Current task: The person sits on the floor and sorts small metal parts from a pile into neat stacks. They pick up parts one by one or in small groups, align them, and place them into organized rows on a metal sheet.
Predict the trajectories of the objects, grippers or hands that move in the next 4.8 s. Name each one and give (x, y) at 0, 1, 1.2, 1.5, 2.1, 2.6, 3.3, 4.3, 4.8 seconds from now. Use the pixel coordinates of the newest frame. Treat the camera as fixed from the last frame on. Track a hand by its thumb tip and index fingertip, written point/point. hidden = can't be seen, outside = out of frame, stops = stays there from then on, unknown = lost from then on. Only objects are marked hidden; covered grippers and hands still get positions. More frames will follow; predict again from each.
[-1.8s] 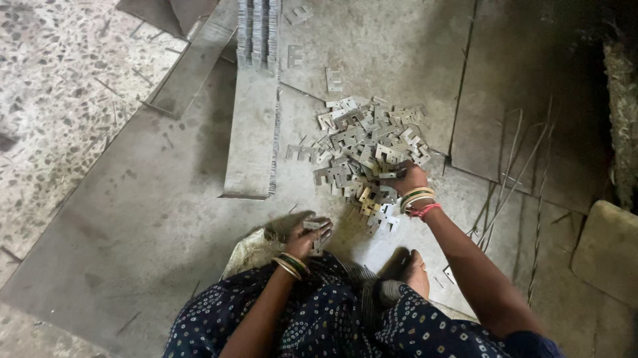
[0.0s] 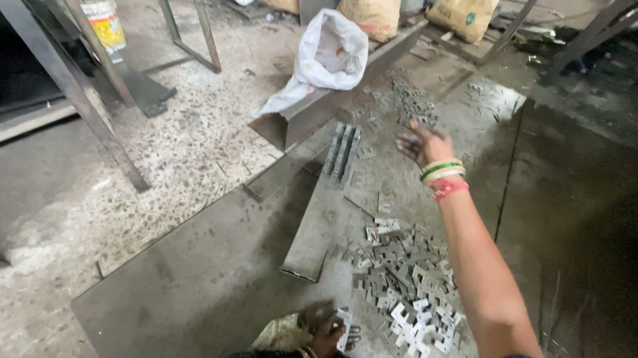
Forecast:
stack of E-shaped metal plates: (343, 328) (346, 324) (350, 323) (350, 323) (353, 323) (361, 306) (360, 306) (366, 336) (357, 326)
E-shaped metal plate: hidden hidden hidden hidden (417, 285) (413, 272) (413, 284) hidden hidden
left hand: (352, 322)/(354, 302) (359, 322)/(361, 305) (361, 323)/(364, 308) (362, 324)/(364, 309) (365, 324)/(366, 304) (372, 299)/(373, 296) (375, 308)/(370, 299) (348, 296)/(372, 308) (352, 305)/(360, 307)
right hand: (410, 140)/(404, 138) (414, 300)/(411, 281) (418, 300)/(408, 281) (412, 302)/(412, 287) (428, 288)/(429, 280) (430, 281)/(426, 282) (422, 305)/(424, 300) (394, 312)/(383, 301) (414, 351)/(421, 336)

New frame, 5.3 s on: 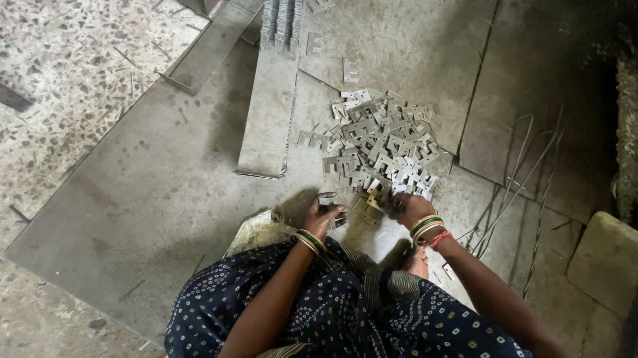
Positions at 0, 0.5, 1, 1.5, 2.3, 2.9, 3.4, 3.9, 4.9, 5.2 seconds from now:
stack of E-shaped metal plates: (331, 208) (328, 212) (327, 212) (326, 212) (331, 212) (319, 211) (313, 211) (314, 211) stops
left hand: (342, 204)/(336, 194) (340, 207)/(335, 194) (336, 203)/(333, 192) (335, 205)/(330, 192) (332, 204)/(326, 192) (311, 194)/(318, 189) (314, 196)/(316, 195) (301, 187)/(318, 193) (307, 195)/(315, 192) (303, 190)/(322, 190)
right hand: (389, 216)/(391, 203) (389, 167)/(389, 154) (385, 186)/(388, 179) (391, 183)/(392, 178) (365, 191)/(375, 183) (358, 187)/(368, 179) (338, 161)/(328, 152) (359, 176)/(337, 166) (351, 182)/(351, 169) (377, 190)/(385, 186)

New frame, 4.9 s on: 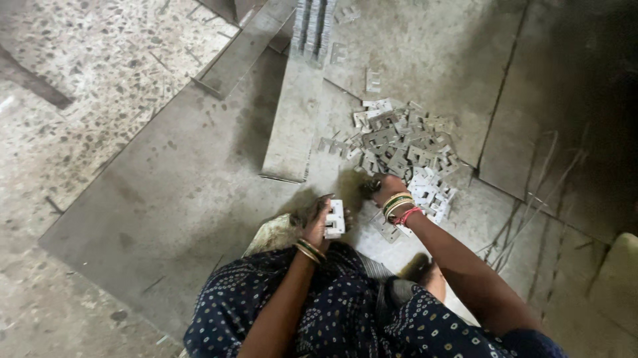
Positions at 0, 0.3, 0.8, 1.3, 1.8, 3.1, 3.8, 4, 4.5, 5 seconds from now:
stack of E-shaped metal plates: (334, 218) (336, 217) (343, 220) (344, 224) (346, 221) (347, 222) (353, 223) (353, 228) stops
left hand: (326, 202)/(334, 199) (322, 196)/(340, 198) (337, 200)/(345, 200) (341, 202)/(348, 202) (332, 198)/(351, 203) (335, 200)/(353, 205) (337, 200)/(357, 210) (333, 201)/(359, 213) (335, 204)/(356, 211) (341, 202)/(357, 207)
right hand: (370, 191)/(370, 178) (396, 200)/(405, 196) (401, 213)/(411, 204) (396, 217)/(407, 205) (380, 211)/(390, 205) (391, 223)/(382, 215) (401, 223)/(403, 219) (414, 200)/(422, 192) (405, 209)/(410, 203) (435, 213)/(444, 206)

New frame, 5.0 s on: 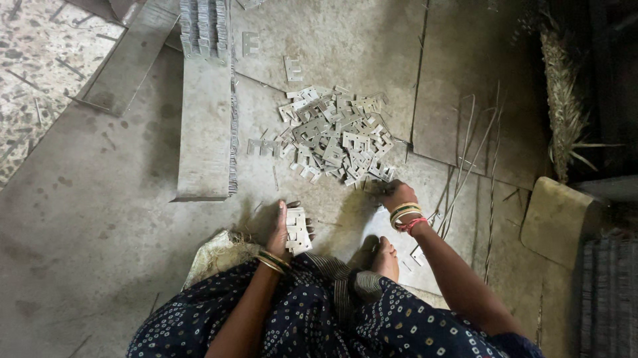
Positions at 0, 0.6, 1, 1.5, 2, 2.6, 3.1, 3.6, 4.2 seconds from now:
left hand: (280, 204)/(300, 205) (285, 205)/(305, 211) (296, 209)/(307, 212) (290, 209)/(302, 212) (291, 210)/(300, 212) (287, 210)/(302, 211) (291, 215)/(300, 212) (289, 217)/(295, 210) (283, 213)/(293, 215)
right hand: (376, 195)/(384, 186) (355, 206)/(359, 191) (372, 201)/(371, 194) (377, 177)/(378, 163) (357, 194)/(346, 169) (351, 189)/(342, 186) (367, 169)/(369, 155) (362, 153)/(356, 131) (368, 138)/(360, 129)

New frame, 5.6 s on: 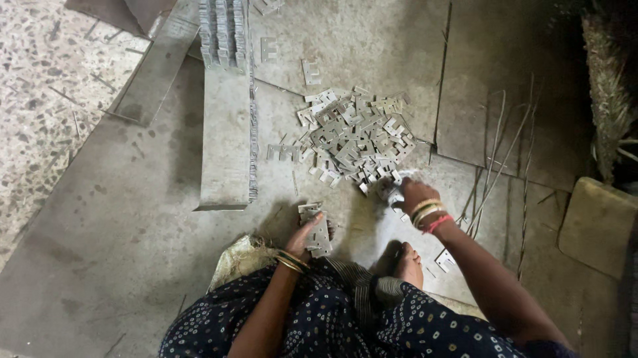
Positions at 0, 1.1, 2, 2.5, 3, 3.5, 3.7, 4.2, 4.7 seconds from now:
stack of E-shaped metal plates: (315, 230) (318, 229) (315, 213) (314, 234) (307, 235) (308, 230) (313, 230) stops
left hand: (317, 216)/(326, 217) (322, 216)/(329, 213) (316, 203)/(324, 202) (317, 213)/(325, 208) (307, 217)/(316, 217) (301, 214)/(312, 211) (304, 210)/(317, 211) (311, 214)/(320, 212) (314, 217)/(324, 215)
right hand: (391, 199)/(404, 189) (399, 179)/(398, 169) (369, 181)/(360, 163) (379, 167)/(382, 163) (373, 143)/(377, 122) (379, 164)/(376, 149) (375, 182)/(373, 157) (385, 179)/(383, 170) (373, 186)/(384, 176)

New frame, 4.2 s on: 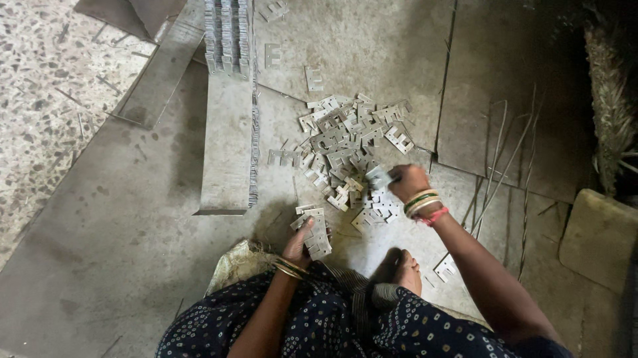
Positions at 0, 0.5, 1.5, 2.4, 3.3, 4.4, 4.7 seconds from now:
right hand: (385, 187)/(384, 177) (373, 193)/(385, 184) (362, 216)/(367, 204) (354, 203)/(335, 191) (346, 199)/(344, 195) (348, 207)/(352, 196) (366, 216)/(358, 207)

